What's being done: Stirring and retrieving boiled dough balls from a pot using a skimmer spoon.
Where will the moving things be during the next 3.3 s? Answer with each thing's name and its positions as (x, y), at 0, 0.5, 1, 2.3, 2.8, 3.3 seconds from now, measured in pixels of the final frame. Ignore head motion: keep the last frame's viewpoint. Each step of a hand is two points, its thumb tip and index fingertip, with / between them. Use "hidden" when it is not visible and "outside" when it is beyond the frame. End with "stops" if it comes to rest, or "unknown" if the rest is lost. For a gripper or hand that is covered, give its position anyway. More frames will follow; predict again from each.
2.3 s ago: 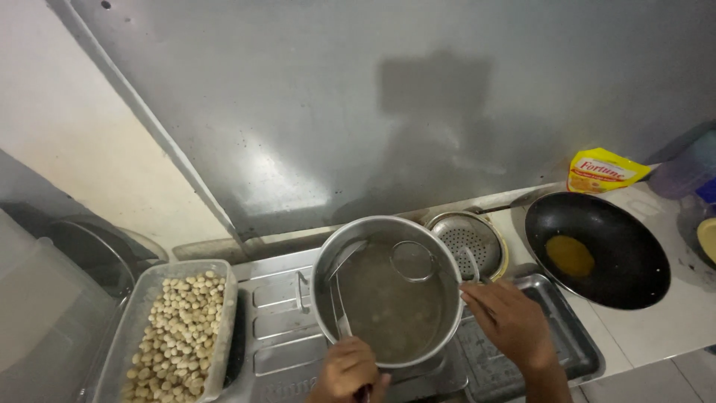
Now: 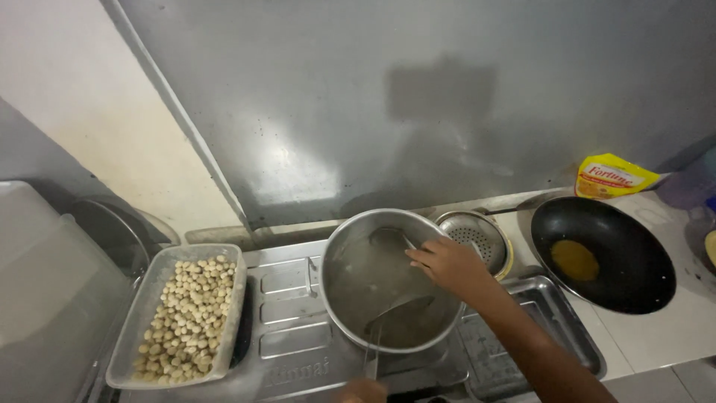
small round mesh strainer: (390, 242) (402, 255) (411, 296) (405, 246) (408, 290) (383, 314)
right hand: (415, 269)/(409, 252) (435, 284)/(422, 269) (441, 333)/(441, 320) (428, 273)/(424, 259) (435, 291)/(433, 289) (417, 326)/(416, 321)

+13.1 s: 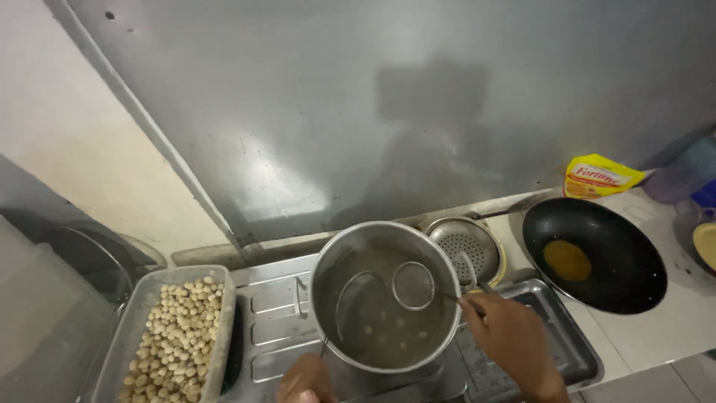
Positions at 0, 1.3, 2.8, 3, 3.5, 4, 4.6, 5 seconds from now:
small round mesh strainer: (414, 285) (388, 280) (399, 280) (394, 281) (372, 313) (393, 285) (406, 275) (381, 292)
left hand: (307, 393)/(323, 390) (317, 386)/(318, 370) (324, 383)/(316, 398) (338, 389)/outside outside (329, 365)/(325, 372) (281, 369)/(303, 378) (285, 360)/(306, 374)
right hand: (461, 302)/(468, 304) (425, 306)/(432, 306) (439, 302)/(451, 310) (430, 305)/(444, 311) (410, 326)/(423, 330) (447, 306)/(454, 308) (443, 282)/(448, 282) (418, 290)/(419, 283)

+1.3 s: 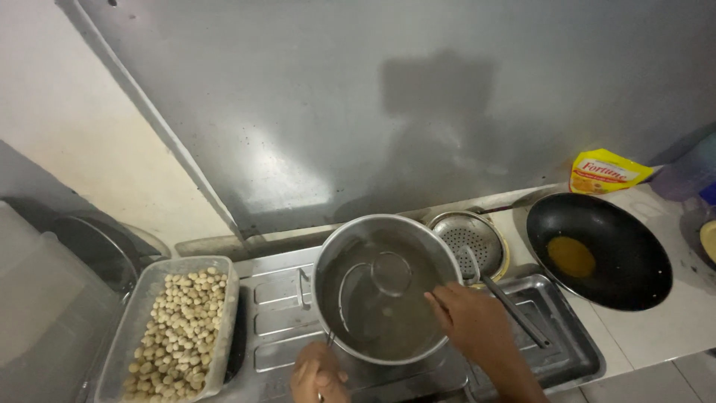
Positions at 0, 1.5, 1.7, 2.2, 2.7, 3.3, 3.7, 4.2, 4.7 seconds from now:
large wire mesh skimmer: (360, 293) (361, 293) (360, 291) (368, 286) (360, 292) (371, 296) (371, 303) stops
small round mesh strainer: (392, 274) (402, 274) (398, 276) (375, 307) (396, 279) (409, 269) (384, 287) (374, 286) (373, 285)
left hand: (319, 377)/(321, 362) (326, 374)/(319, 389) (341, 381)/(332, 396) (373, 401)/outside (331, 358)/(327, 364) (284, 361)/(306, 369) (288, 352)/(309, 366) (289, 352)/(310, 369) (307, 351)/(322, 373)
right hand: (428, 301)/(435, 301) (442, 297)/(454, 305) (433, 299)/(447, 307) (413, 320)/(426, 325) (451, 301)/(458, 303) (447, 277)/(452, 277) (421, 285)/(422, 278) (415, 290)/(415, 282) (416, 287)/(416, 280)

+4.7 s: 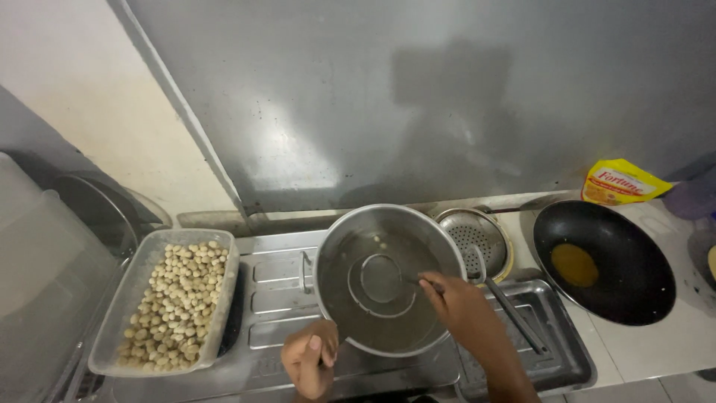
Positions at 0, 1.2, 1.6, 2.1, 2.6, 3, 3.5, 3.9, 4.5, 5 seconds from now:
large wire mesh skimmer: (379, 296) (385, 283) (387, 282) (388, 288) (388, 296) (386, 298) (388, 302) (399, 309) (414, 319) (411, 313)
small round mesh strainer: (380, 278) (410, 273) (411, 262) (410, 260) (401, 267) (397, 260) (406, 248) (427, 268) (417, 259) (415, 262)
left hand: (312, 340)/(325, 363) (327, 352)/(337, 371) (333, 354)/(338, 374) (322, 343)/(332, 369) (321, 342)/(330, 371) (316, 339)/(327, 370) (314, 327)/(323, 361) (277, 321)/(296, 353) (241, 316)/(267, 338) (238, 314)/(262, 333)
right hand: (425, 284)/(424, 277) (440, 286)/(442, 281) (448, 279)/(448, 275) (443, 278)/(444, 271) (433, 277)/(433, 272) (430, 277)/(429, 267) (470, 276)/(467, 265) (493, 288)/(489, 279) (485, 284)/(483, 272) (484, 285)/(481, 275)

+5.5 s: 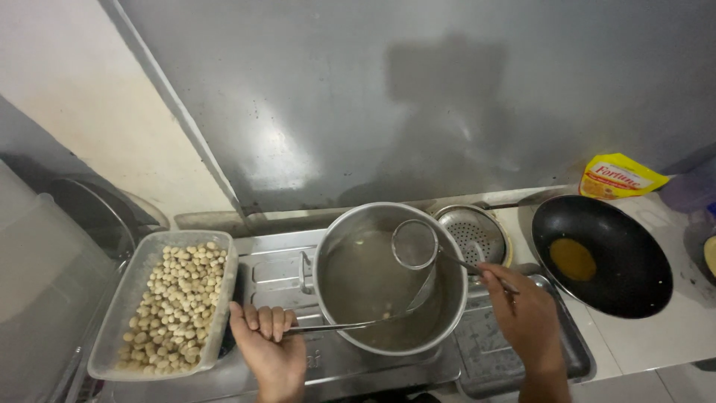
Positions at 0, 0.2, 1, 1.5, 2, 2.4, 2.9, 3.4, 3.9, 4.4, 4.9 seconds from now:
large wire mesh skimmer: (412, 298) (412, 295) (374, 270) (351, 266) (344, 244) (349, 248) (348, 248) (362, 264) (398, 282) (397, 289) (383, 288)
small round mesh strainer: (415, 244) (415, 245) (422, 269) (427, 284) (427, 282) (429, 285) (428, 281) (427, 280) (431, 264) (433, 253) (427, 253)
left hand: (231, 305)/(253, 328) (227, 303)/(250, 330) (254, 338)/(277, 352) (360, 386)/(321, 378) (383, 395)/(366, 390) (403, 398)/(402, 395) (369, 363)/(340, 357) (310, 306)/(302, 324) (364, 314)/(352, 333) (390, 355)/(380, 348) (397, 360)/(382, 361)
right hand: (489, 276)/(483, 264) (489, 276)/(484, 265) (484, 287)/(480, 272) (482, 291)/(479, 278) (480, 290)/(477, 276) (482, 293)/(480, 278) (485, 292)/(481, 278) (484, 292)/(480, 278) (502, 288)/(499, 274) (503, 286)/(500, 270) (497, 285)/(492, 270)

